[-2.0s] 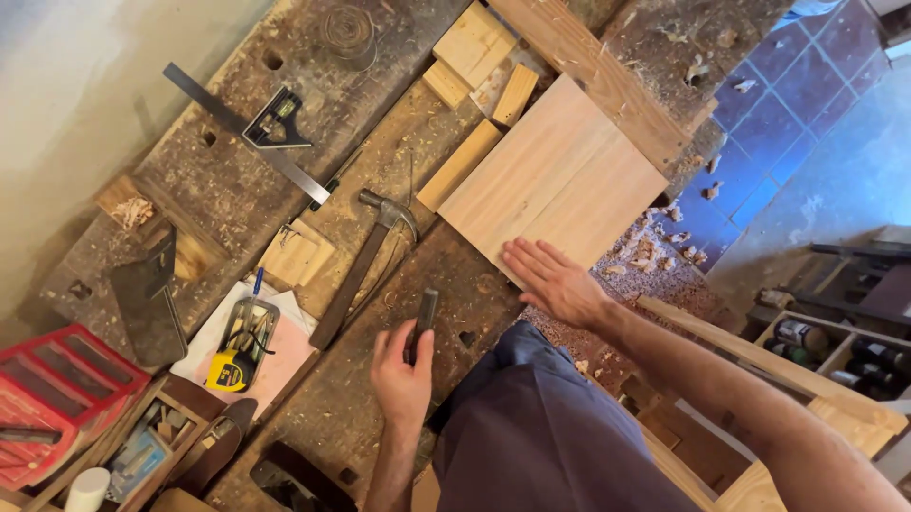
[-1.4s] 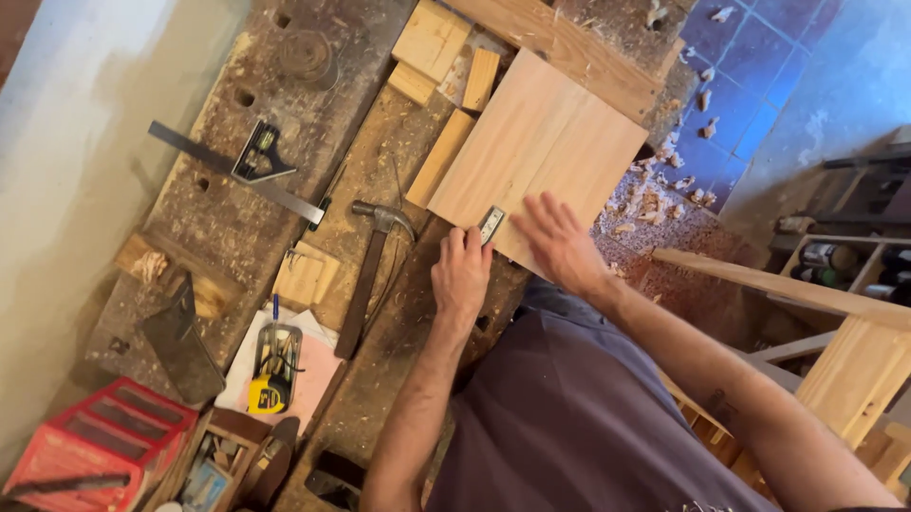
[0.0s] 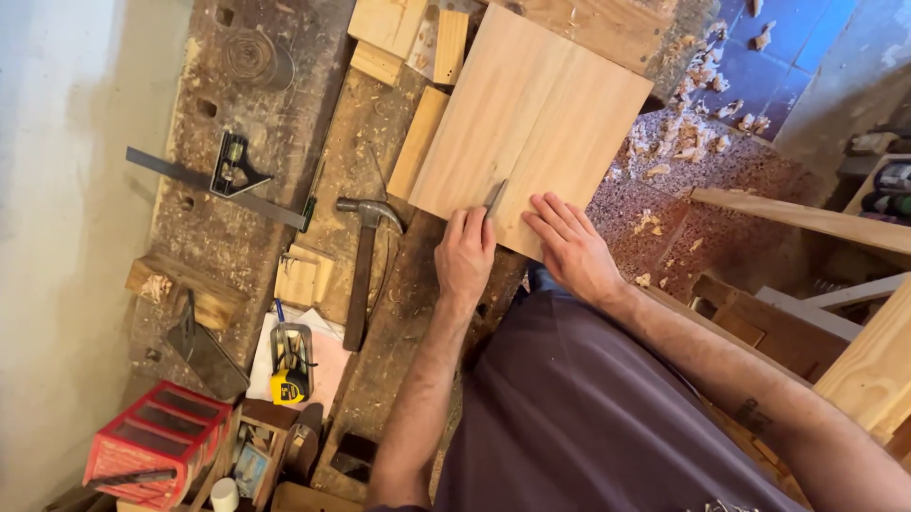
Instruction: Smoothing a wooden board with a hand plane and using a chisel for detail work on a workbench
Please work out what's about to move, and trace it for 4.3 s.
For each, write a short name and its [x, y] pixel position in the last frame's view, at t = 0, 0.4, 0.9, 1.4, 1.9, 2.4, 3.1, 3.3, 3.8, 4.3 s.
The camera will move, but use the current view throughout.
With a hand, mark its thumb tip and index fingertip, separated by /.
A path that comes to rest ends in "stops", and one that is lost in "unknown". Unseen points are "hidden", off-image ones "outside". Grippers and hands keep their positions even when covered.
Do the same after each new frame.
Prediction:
flat steel chisel blade: [494, 201] [498, 192] [501, 175] [498, 188] [498, 191] [497, 198] [477, 236] [485, 223] [496, 197] [504, 188]
left hand: [490, 219]/[486, 212] [491, 215]/[492, 203] [490, 203]/[491, 188] [488, 208]/[487, 193] [484, 210]/[486, 197] [485, 214]/[488, 199] [480, 258]/[466, 235] [488, 246]/[478, 224] [499, 220]/[491, 196] [502, 214]/[493, 190]
right hand: [542, 244]/[522, 214] [544, 242]/[524, 212] [544, 243]/[523, 213] [542, 243]/[522, 213] [539, 249]/[519, 216] [541, 251]/[520, 218] [522, 198]/[503, 165] [540, 189]/[524, 158] [529, 218]/[510, 187] [528, 225]/[507, 193]

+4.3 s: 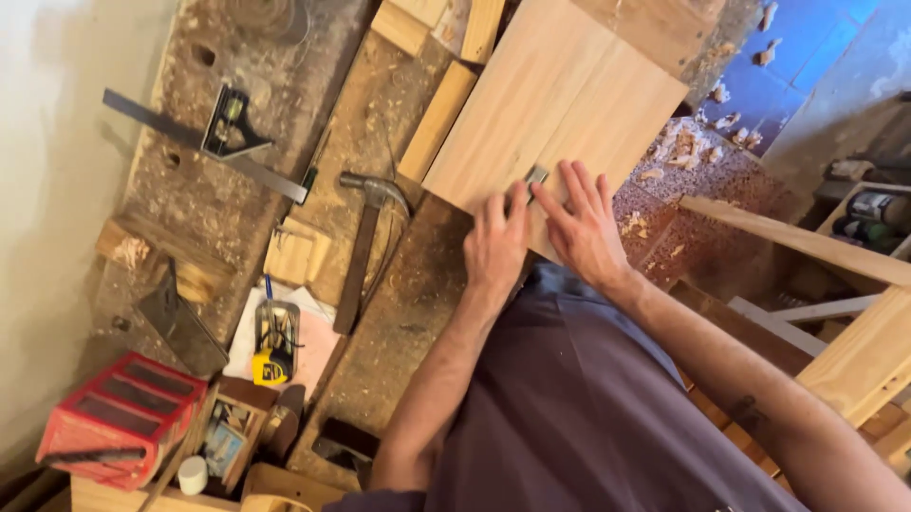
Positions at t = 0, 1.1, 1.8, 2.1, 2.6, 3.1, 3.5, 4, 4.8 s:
flat steel chisel blade: [532, 181] [532, 179] [541, 172] [538, 174] [535, 172] [538, 173] [541, 167] [525, 183] [361, 231]
left hand: [528, 208]/[523, 183] [526, 214]/[520, 188] [536, 204]/[530, 179] [532, 205]/[526, 179] [531, 205]/[525, 180] [532, 203]/[524, 177] [535, 203]/[526, 177] [522, 214]/[511, 186] [346, 253]/[353, 246]
right hand: [550, 222]/[534, 186] [550, 226]/[531, 191] [555, 223]/[541, 184] [554, 220]/[538, 183] [551, 223]/[534, 184] [552, 224]/[535, 183] [551, 228]/[535, 186] [540, 237]/[538, 185] [554, 186]/[561, 133]

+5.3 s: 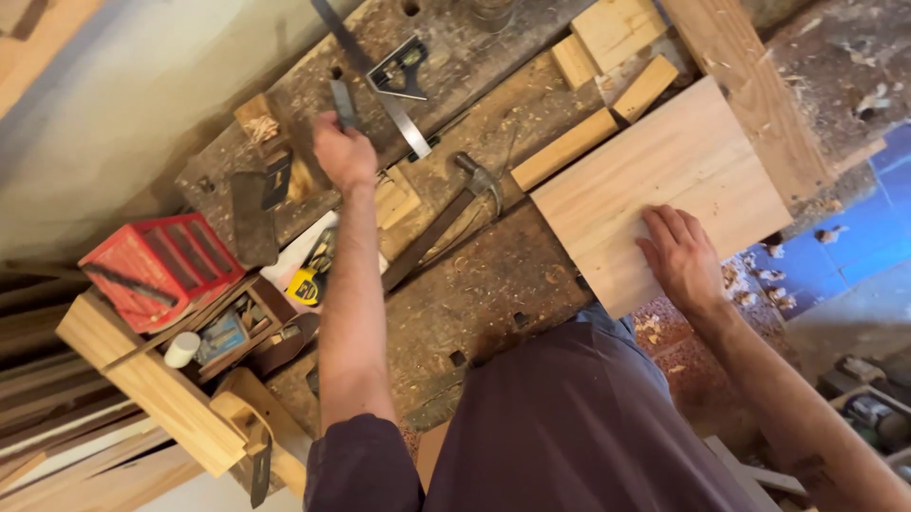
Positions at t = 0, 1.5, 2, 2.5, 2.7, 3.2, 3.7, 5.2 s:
small dark hand plane: [340, 404] [340, 404] [340, 404] [340, 404] [340, 404] [381, 393] [408, 405] [490, 289]
round tin can with rolled rag: [491, 11] [491, 11] [491, 11] [535, 143] [552, 194] [462, 478] [463, 417] [480, 2]
left hand: [344, 130]/[339, 117] [411, 376]/[411, 364] [470, 444]/[467, 436] [445, 499]/[424, 498] [386, 472]/[341, 491] [381, 455]/[370, 444] [397, 485]/[396, 452] [523, 301]/[502, 291]
right hand: [637, 237]/[646, 209] [621, 236]/[634, 228] [511, 75]/[518, 73] unknown

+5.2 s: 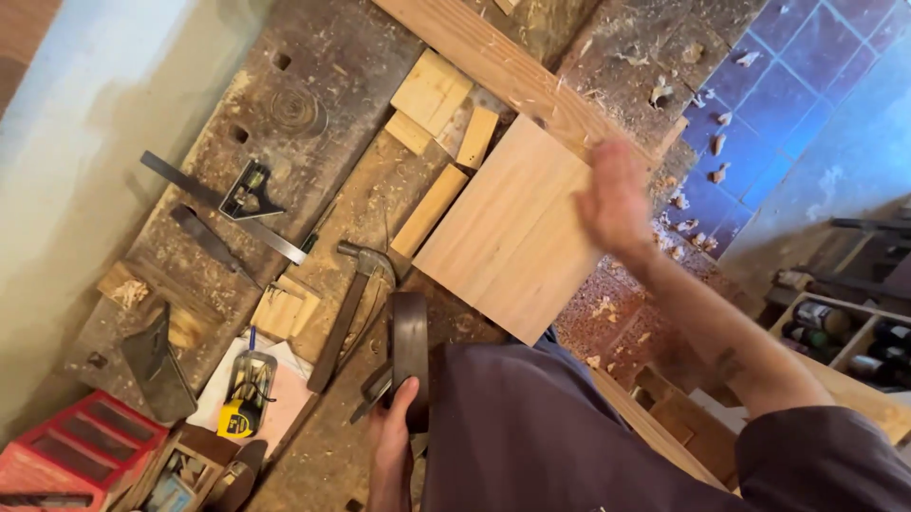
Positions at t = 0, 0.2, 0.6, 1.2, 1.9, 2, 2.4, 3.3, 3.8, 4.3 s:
small dark hand plane: [404, 358] [414, 353] [435, 358] [426, 374] [517, 249] [548, 184] [512, 267] [554, 192] [512, 260] [593, 150]
left hand: [412, 378]/[398, 369] [425, 379]/[411, 370] [447, 394]/[415, 373] [422, 428]/[388, 403] [530, 261]/[512, 217] [560, 211]/[543, 164] [528, 283]/[513, 236] [563, 203]/[543, 160] [522, 279]/[505, 233] [599, 169]/[579, 134]
right hand: [573, 195]/[593, 144] [589, 198]/[614, 153] [561, 297]/[581, 250] [476, 376]/[469, 354] [550, 209]/[545, 202] [586, 155]/[583, 151] [551, 225]/[541, 216] [595, 149]/[595, 118] [544, 217]/[546, 214] [628, 102]/[624, 110]

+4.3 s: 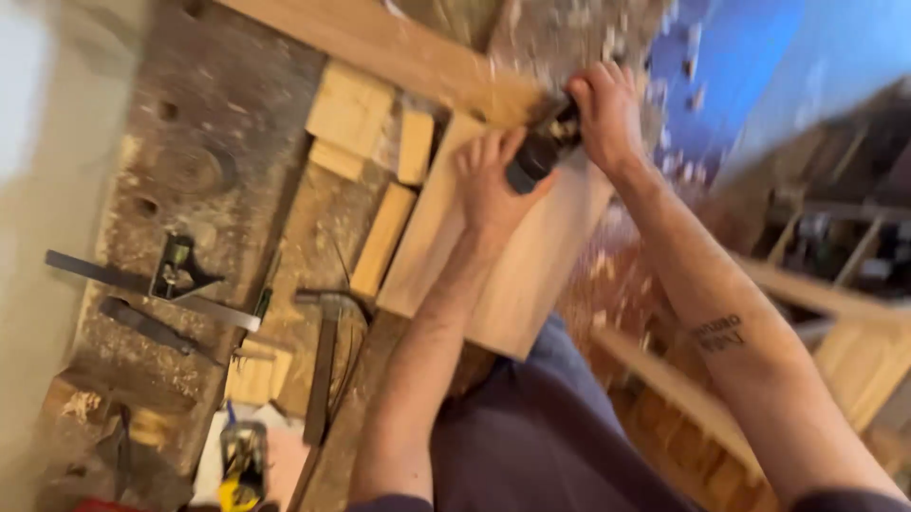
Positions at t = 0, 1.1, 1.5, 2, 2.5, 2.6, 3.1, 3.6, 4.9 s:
small dark hand plane: [547, 142] [470, 316] [528, 169] [422, 346] [518, 208] [472, 281] [561, 191] [459, 329] [496, 321]
left hand: [553, 180]/[522, 142] [476, 351]/[464, 289] [523, 223]/[491, 175] [440, 364]/[420, 314] [521, 249]/[503, 194] [481, 311]/[462, 252] [554, 227]/[536, 175] [471, 360]/[452, 301] [493, 326]/[477, 283]
right hand: [573, 89]/[570, 98] [502, 274]/[504, 277] [564, 146]/[567, 137] [456, 302]/[452, 298] [550, 164]/[550, 168] [509, 231]/[510, 234] [594, 145]/[593, 152] [492, 281]/[491, 291] [494, 238]/[494, 245]

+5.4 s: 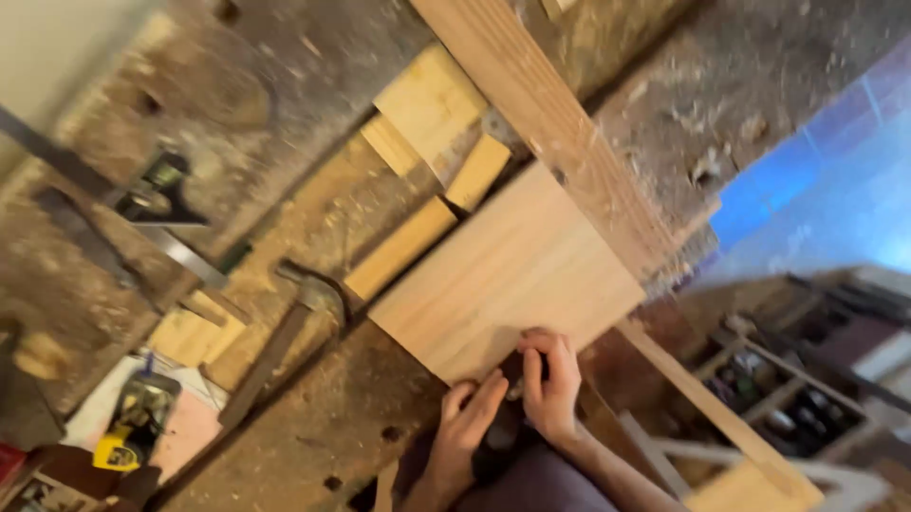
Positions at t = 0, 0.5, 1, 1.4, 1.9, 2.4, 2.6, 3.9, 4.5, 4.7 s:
small dark hand plane: [507, 405] [542, 365] [562, 275] [479, 419] [497, 411] [404, 467] [398, 452] [419, 500] outside outside
left hand: [493, 427]/[507, 370] [551, 392]/[545, 331] [555, 306]/[549, 249] [479, 461]/[471, 392] [504, 432]/[486, 375] [405, 493]/[397, 440] [398, 479]/[398, 423] outside/[418, 488] outside outside
right hand: [540, 337]/[529, 337] [585, 285]/[576, 286] [596, 195]/[587, 202] [505, 352]/[495, 354] [527, 333]/[519, 330] [445, 408]/[438, 402] [449, 396]/[437, 393] [433, 487]/[443, 474] [685, 491]/[665, 483] [657, 489]/[629, 488]

